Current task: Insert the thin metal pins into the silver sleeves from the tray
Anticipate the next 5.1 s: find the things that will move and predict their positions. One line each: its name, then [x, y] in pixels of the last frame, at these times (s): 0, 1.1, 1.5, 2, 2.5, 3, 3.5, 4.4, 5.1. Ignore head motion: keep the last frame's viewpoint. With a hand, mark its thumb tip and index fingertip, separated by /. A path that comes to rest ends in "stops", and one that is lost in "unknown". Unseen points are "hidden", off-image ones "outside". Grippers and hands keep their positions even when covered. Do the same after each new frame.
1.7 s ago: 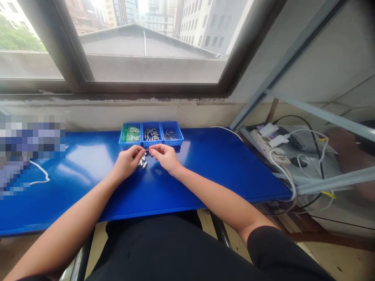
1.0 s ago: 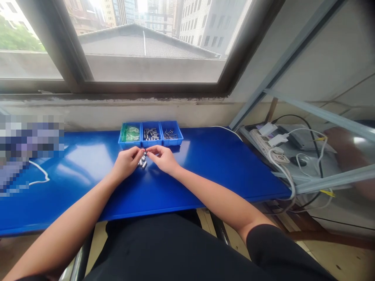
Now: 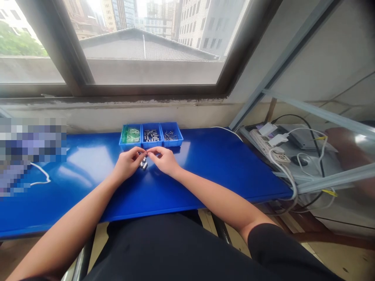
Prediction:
thin metal pin: [146, 151] [146, 150] [147, 150] [147, 150] [148, 150] [158, 143] hidden hidden hidden
right hand: [149, 153]/[146, 153] [147, 153]/[148, 156] [149, 147]/[149, 159] [148, 149]/[151, 154] [149, 150]/[150, 149] [161, 143]/[161, 141] [153, 152]/[149, 150] [153, 157]/[149, 155] [151, 157]/[150, 153]

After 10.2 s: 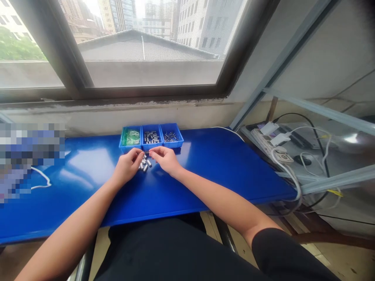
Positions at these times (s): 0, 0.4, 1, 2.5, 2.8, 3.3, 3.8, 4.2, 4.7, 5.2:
right hand: [149, 154]/[149, 152] [149, 154]/[149, 153] [148, 154]/[149, 153] [149, 155]/[148, 153] [147, 157]/[146, 156] [149, 154]/[149, 154] [148, 153]/[151, 155] [149, 150]/[150, 163] [148, 154]/[148, 155] [148, 151]/[148, 161]

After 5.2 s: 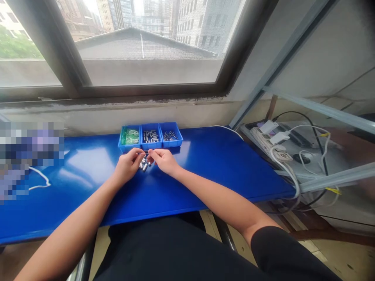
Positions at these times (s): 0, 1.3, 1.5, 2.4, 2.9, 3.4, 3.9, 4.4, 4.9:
thin metal pin: [146, 153] [146, 154] [146, 154] [146, 153] [147, 151] [161, 142] hidden hidden hidden
pile of silver sleeves: [145, 164] [145, 164] [145, 164] [145, 164] [145, 164] [145, 164] [140, 163] [142, 157] [151, 156]
left hand: [144, 156]/[143, 157] [145, 159]/[146, 157] [145, 158]/[145, 157] [142, 154]/[140, 160] [142, 155]/[141, 152] [142, 155]/[143, 153] [127, 152]/[120, 148] [143, 160]/[137, 152] [154, 157]/[149, 151]
right hand: [148, 151]/[148, 160] [146, 155]/[147, 154] [146, 155]/[147, 155] [147, 154]/[149, 154] [150, 151]/[151, 152] [163, 140]/[162, 137] [145, 174]/[139, 162] [151, 165]/[146, 163] [158, 170]/[149, 156]

